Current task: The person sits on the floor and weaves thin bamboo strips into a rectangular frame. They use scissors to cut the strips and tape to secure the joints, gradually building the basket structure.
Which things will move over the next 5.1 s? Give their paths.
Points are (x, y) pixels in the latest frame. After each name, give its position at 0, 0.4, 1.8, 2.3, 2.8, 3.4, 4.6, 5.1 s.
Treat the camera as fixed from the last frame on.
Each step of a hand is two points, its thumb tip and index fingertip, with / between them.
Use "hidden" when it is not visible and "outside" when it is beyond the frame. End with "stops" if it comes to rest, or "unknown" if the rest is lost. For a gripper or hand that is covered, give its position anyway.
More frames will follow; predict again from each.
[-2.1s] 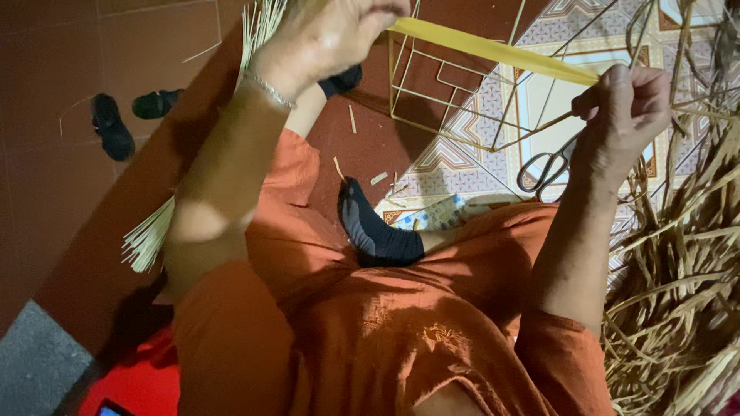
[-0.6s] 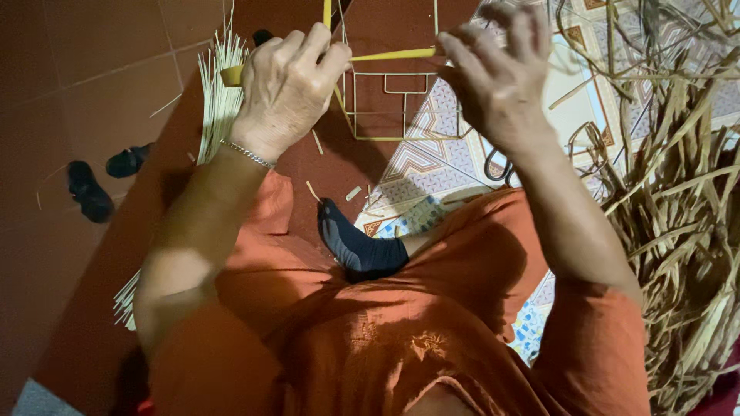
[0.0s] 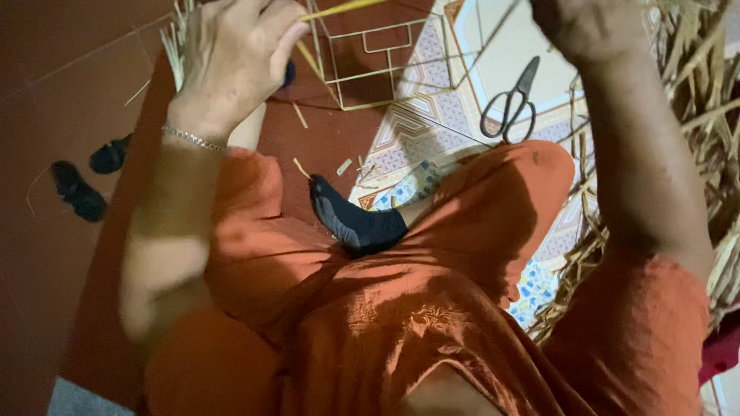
yellow tape roll: hidden hidden hidden (299, 61) (300, 71) (307, 122) (320, 97) (324, 132)
black scissors: (513, 104) (513, 104) (440, 119) (358, 129) (351, 119) (401, 159) (410, 162) (410, 162)
rectangular wire basket frame: (393, 29) (390, 32) outside (413, 1) (409, 3) (407, 25) (392, 9) (360, 18)
left hand: (298, 31)/(291, 29) (293, 26)/(292, 18) (308, 25)/(302, 31) (307, 41)/(300, 41) (306, 46)/(298, 46) (308, 104)/(302, 105) (326, 71)/(323, 70) (328, 105)/(328, 104)

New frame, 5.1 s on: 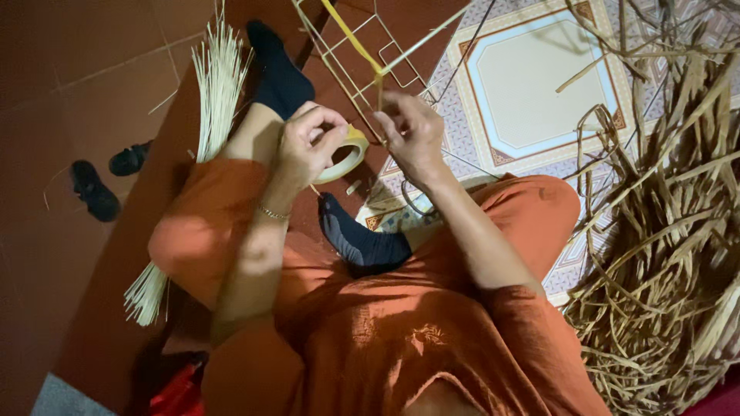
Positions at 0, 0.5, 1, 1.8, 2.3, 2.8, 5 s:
yellow tape roll: (339, 154) (381, 155) (394, 155) (410, 96) (411, 96) (306, 119) (256, 121)
black scissors: (417, 196) (417, 196) (417, 196) (417, 196) (417, 196) (417, 196) (416, 175)
rectangular wire basket frame: (382, 52) (386, 68) (386, 68) (395, 44) (395, 45) (395, 58) (401, 91)
left hand: (344, 128)/(345, 127) (381, 150)/(385, 140) (413, 183)/(398, 125) (431, 111)/(420, 88) (412, 125)/(409, 101) (327, 99)/(336, 96) (349, 68)/(341, 63)
right hand: (379, 113)/(384, 97) (409, 146)/(405, 133) (434, 125)/(438, 128) (494, 12)/(499, 21) (484, 14)/outside (476, 27)/(501, 20) (430, 185)/(434, 175)

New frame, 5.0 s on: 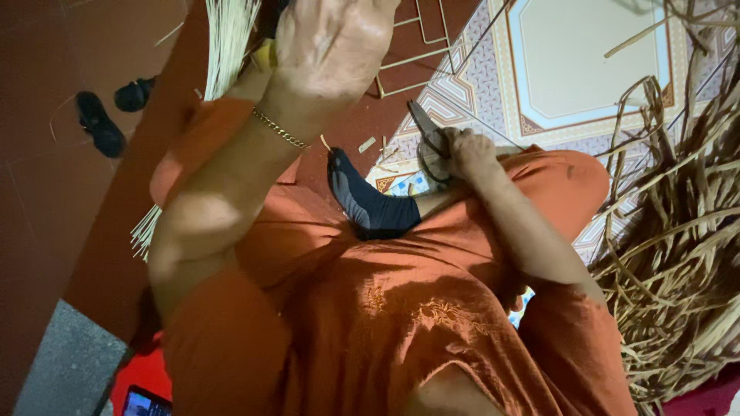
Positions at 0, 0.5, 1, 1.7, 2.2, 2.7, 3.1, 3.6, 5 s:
yellow tape roll: (267, 55) (311, 52) (351, 49) (342, 53) (340, 54) (342, 52) (343, 59) (344, 113) (372, 81)
black scissors: (434, 139) (438, 132) (438, 138) (411, 118) (398, 104) (392, 98) (391, 99) (403, 133) (420, 156)
rectangular wire basket frame: (434, 35) (435, 7) outside outside outside outside outside stops
left hand: (376, 0)/outside (353, 21)/outside (364, 16)/(352, 12) (354, 25)/(345, 23) (352, 29)/(346, 25) (352, 25)/(348, 26) (351, 31)/(348, 34) (352, 100)/(348, 102) (377, 56)/(373, 54)
right hand: (446, 151)/(452, 141) (446, 142)/(449, 116) (445, 165)/(429, 116) (422, 144)/(403, 84) (402, 119)/(393, 70) (400, 103)/(392, 59) (396, 97)/(386, 62) (405, 143)/(404, 127) (402, 88)/(413, 63)

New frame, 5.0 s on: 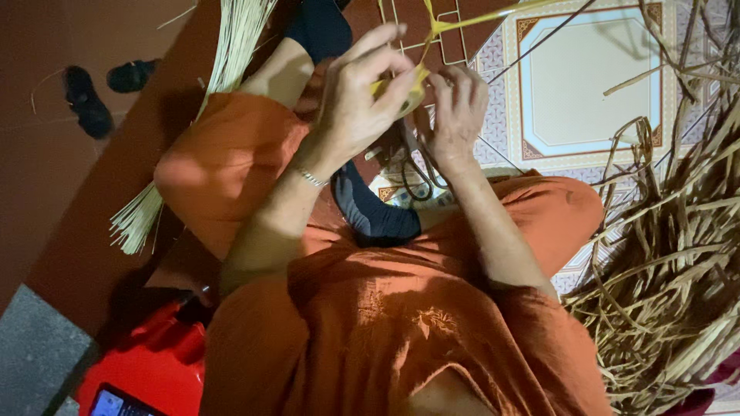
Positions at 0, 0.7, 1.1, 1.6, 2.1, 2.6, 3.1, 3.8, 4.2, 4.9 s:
yellow tape roll: (398, 92) (350, 138) (391, 137) (443, 148) (472, 154) (499, 176) (512, 161) (565, 110) (584, 109) (464, 61)
rectangular wire basket frame: (474, 23) (487, 21) (559, 36) (560, 75) (560, 84) (560, 84) (560, 84) (579, 48) (576, 47) (565, 57)
left hand: (407, 69)/(403, 67) (355, 112)/(354, 110) (396, 117)/(398, 115) (454, 136)/(455, 133) (474, 147)/(481, 139) (500, 168)/(521, 155) (468, 201)/(485, 164) (574, 127)/(578, 103) (568, 125)/(571, 98) (508, 61)/(464, 48)
right hand: (418, 102)/(432, 79) outside/(592, 21) (651, 49)/(632, 40) (585, 116)/(583, 105) (558, 138)/(553, 129) (521, 163)/(529, 167) (575, 148)/(576, 153) (681, 69)/(678, 77) (678, 63)/(696, 71) (668, 66)/(687, 76)

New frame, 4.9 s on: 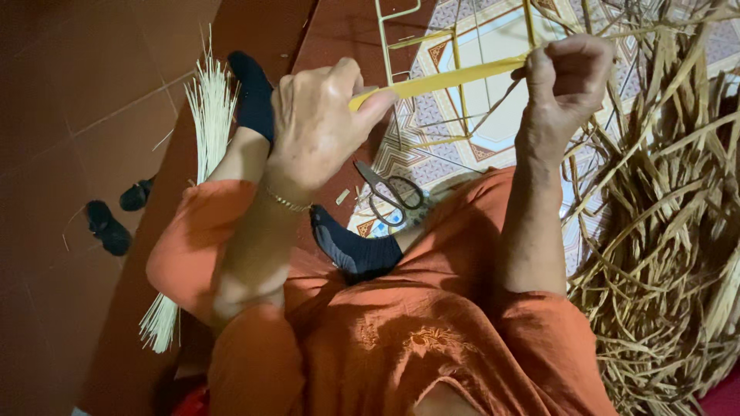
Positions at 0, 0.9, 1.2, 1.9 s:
rectangular wire basket frame: (457, 69) (456, 64) (457, 65) (446, 57)
left hand: (391, 93)/(353, 94) (385, 84)/(385, 79) (396, 75)/(388, 79) (394, 85)/(390, 89)
right hand: (539, 49)/(558, 52) (531, 63)/(518, 57) (523, 70)/(508, 58) (515, 32)/(528, 54)

